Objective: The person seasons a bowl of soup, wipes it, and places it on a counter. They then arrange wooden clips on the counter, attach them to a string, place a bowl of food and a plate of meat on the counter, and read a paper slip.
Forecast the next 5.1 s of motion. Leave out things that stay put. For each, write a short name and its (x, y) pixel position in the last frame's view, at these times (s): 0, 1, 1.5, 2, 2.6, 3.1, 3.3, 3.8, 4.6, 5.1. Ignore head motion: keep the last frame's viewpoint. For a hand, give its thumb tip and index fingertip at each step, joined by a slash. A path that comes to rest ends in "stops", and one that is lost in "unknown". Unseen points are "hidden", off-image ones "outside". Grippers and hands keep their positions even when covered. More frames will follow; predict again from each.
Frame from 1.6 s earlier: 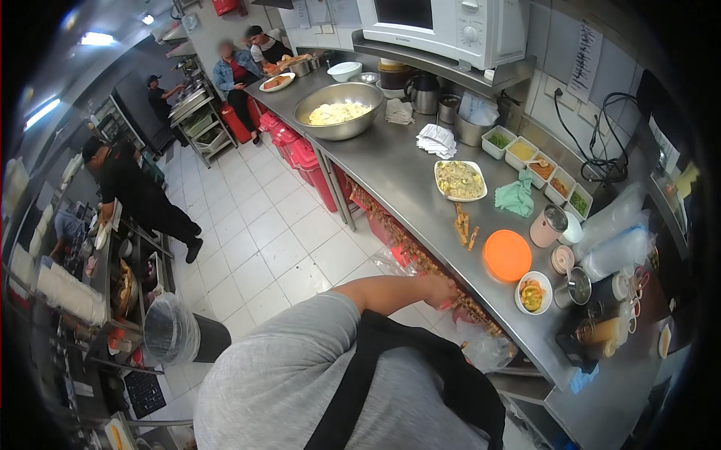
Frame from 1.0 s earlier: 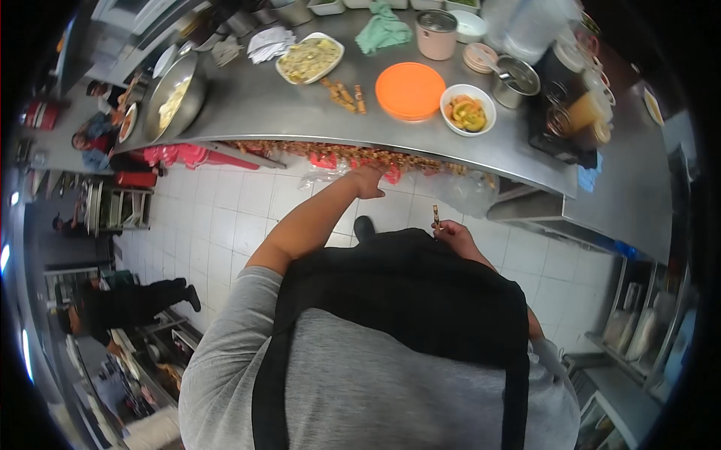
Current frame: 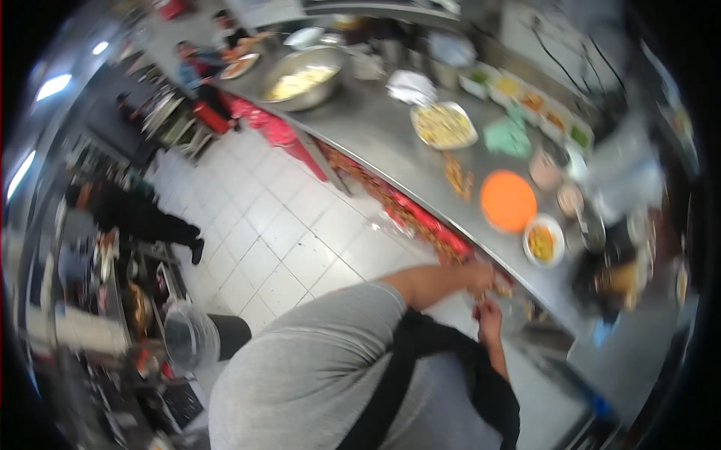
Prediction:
wooden clothespin: (449, 162) (449, 162) hidden hidden (415, 279) (411, 280) (407, 280) (421, 232) (415, 259) (397, 251)
string of wooden clothespins: (417, 223) (411, 222) (411, 222) (411, 222) (411, 222) (411, 222) (411, 222) (411, 222) (411, 222) (394, 193)
left hand: (479, 294)/(489, 287) (477, 274)/(489, 271) (455, 163)/(458, 159) (460, 159)/(463, 152) (408, 271)/(410, 262) (398, 279)/(400, 279) (394, 283)/(397, 282) (410, 254)/(413, 255) (367, 207)/(371, 180) (389, 211)/(403, 206)
right hand: (480, 302)/(477, 304) (461, 329)/(461, 327) (464, 305)/(462, 303) (439, 229)/(437, 223) (418, 280)/(414, 281) (411, 294)/(412, 287) (412, 291)/(412, 283) (438, 238)/(426, 239) (407, 263)/(407, 260) (387, 254)/(389, 253)

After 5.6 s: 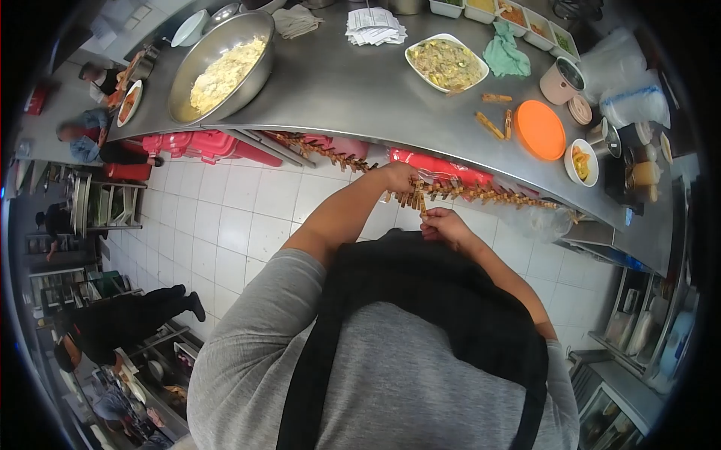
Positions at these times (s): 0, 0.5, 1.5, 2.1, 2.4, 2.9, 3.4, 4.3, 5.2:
wooden clothespin: (422, 211) (412, 206) (407, 195) hidden hidden hidden hidden hidden hidden
wooden clothespin: (489, 125) (489, 125) (489, 125) (489, 125) (480, 124) (464, 123) (466, 128) (468, 127) (475, 118)
string of wooden clothespins: (434, 188) (430, 190) (435, 193) (424, 186) (432, 174) (428, 174) (410, 162) stops
left hand: (409, 192)/(416, 184) (405, 193)/(403, 182) (406, 189)/(410, 182) (406, 185)/(408, 179) (415, 180)/(412, 172) (423, 188)/(429, 179) (382, 106)/(380, 91) (372, 117)/(370, 104) (354, 105)/(352, 94)
right hand: (422, 217)/(423, 218) (412, 217)/(413, 218) (401, 204)/(400, 205) (451, 163)/(448, 144) (484, 145)/(485, 119) (479, 143)/(471, 122) (480, 140)/(478, 128) (475, 134)/(472, 121) (477, 130)/(479, 118)

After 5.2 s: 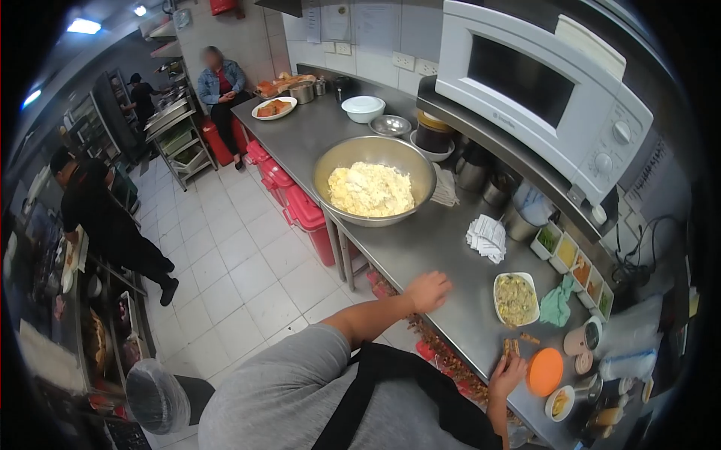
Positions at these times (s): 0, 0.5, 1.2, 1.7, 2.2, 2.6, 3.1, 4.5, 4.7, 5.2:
wooden clothespin: (508, 348) (500, 348) (501, 351) (484, 372) (406, 432) (415, 442) (411, 443) (403, 372) (399, 344) (393, 345)
string of wooden clothespins: (437, 346) (437, 346) (437, 346) (437, 346) (437, 346) (437, 346) (437, 346) (432, 359) stops
left hand: (444, 298)/(449, 289) (443, 298)/(447, 289) (415, 354)/(429, 334) (330, 391)/(331, 380) (395, 439)/(391, 436) (402, 449)/(401, 444) outside/(397, 445) (389, 319)/(403, 319) (386, 325)/(397, 323) (388, 323)/(390, 325)
right hand: (505, 360)/(512, 352) (506, 358)/(512, 352) (503, 361)/(509, 355) (489, 383)/(491, 377) (415, 432)/(413, 429) (426, 441)/(417, 444) (423, 444)/(416, 445) (407, 382)/(410, 376) (397, 355)/(399, 351) (390, 353)/(391, 354)

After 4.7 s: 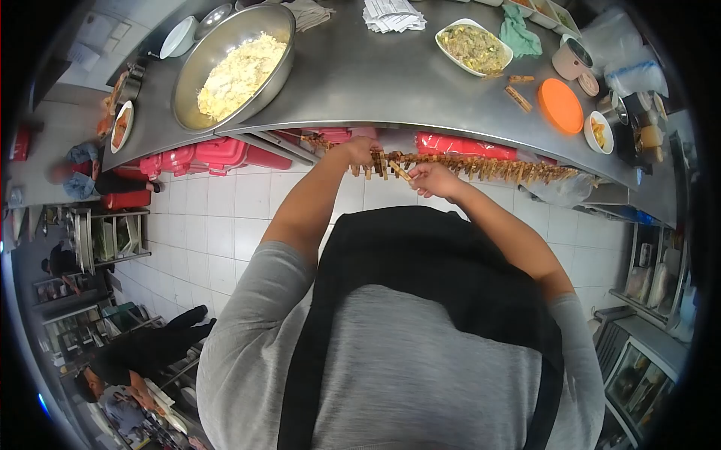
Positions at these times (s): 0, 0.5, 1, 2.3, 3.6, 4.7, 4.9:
wooden clothespin: (401, 172) (396, 178) (384, 168) hidden hidden hidden hidden
wooden clothespin: (518, 98) (518, 98) (518, 98) (500, 121) (398, 182) (372, 175) hidden
right hand: (409, 184)/(409, 179) (402, 188)/(404, 188) (384, 179)/(385, 184) (505, 139)/(503, 134) (407, 190)/(408, 188) (365, 174)/(368, 176) (394, 185)/(394, 174)

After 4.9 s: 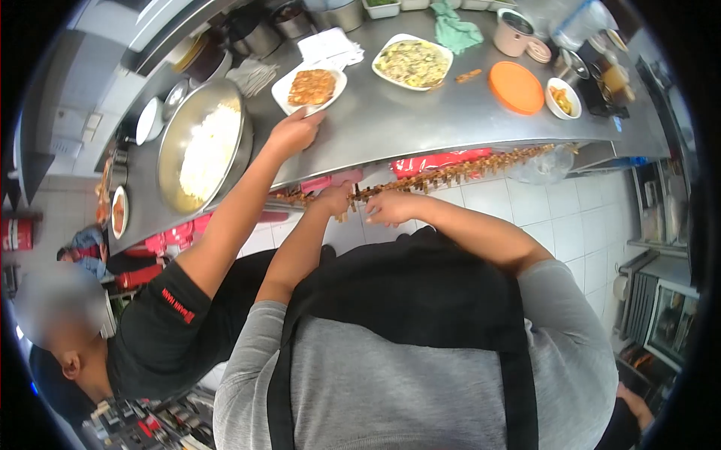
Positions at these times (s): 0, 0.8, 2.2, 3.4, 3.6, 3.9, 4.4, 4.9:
wooden clothespin: (469, 75) (460, 115) (321, 219) (288, 224) (285, 214) (289, 207) (285, 200) hidden
string of wooden clothespins: (428, 179) (412, 169) (382, 180) (369, 176) (378, 179) (368, 177) (360, 176) (384, 175)
left hand: (348, 201)/(348, 193) (320, 193)/(329, 176) (288, 194)/(292, 192) (279, 204)/(283, 197) (279, 200)/(284, 191) (272, 204)/(277, 193) (262, 203)/(273, 191) (292, 197)/(295, 181)
right hand: (370, 224)/(370, 212) (471, 124)/(471, 114) (331, 226)/(332, 222) (294, 232)/(298, 229) (290, 223)/(294, 221) (293, 213)/(294, 213) (349, 272)/(356, 261) (350, 194)/(353, 166)

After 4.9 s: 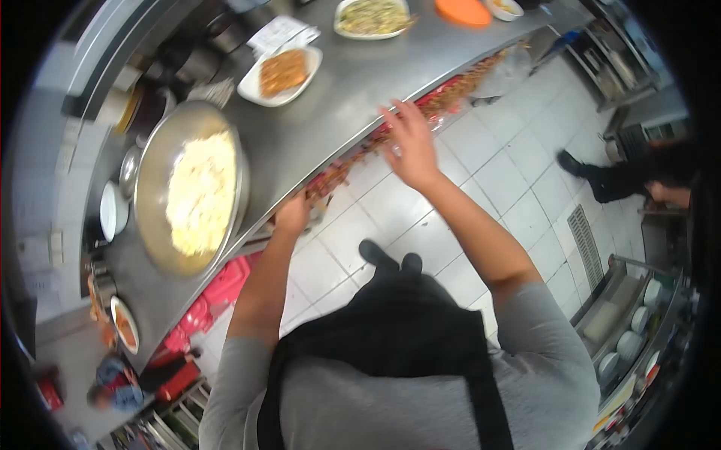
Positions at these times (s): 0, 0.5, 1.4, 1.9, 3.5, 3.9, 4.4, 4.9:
dark wooden clothespin: hidden (334, 197) hidden hidden hidden hidden hidden (386, 212)
string of wooden clothespins: (389, 135) (425, 124) stops
left hand: (309, 201)/(303, 183) (324, 235)/(325, 212) (339, 208)/(334, 202) (342, 209)/(336, 205) unknown
right hand: (389, 146)/(385, 110) (370, 123)/(354, 104) (336, 111)/(324, 112) (354, 121)/(342, 120) unknown

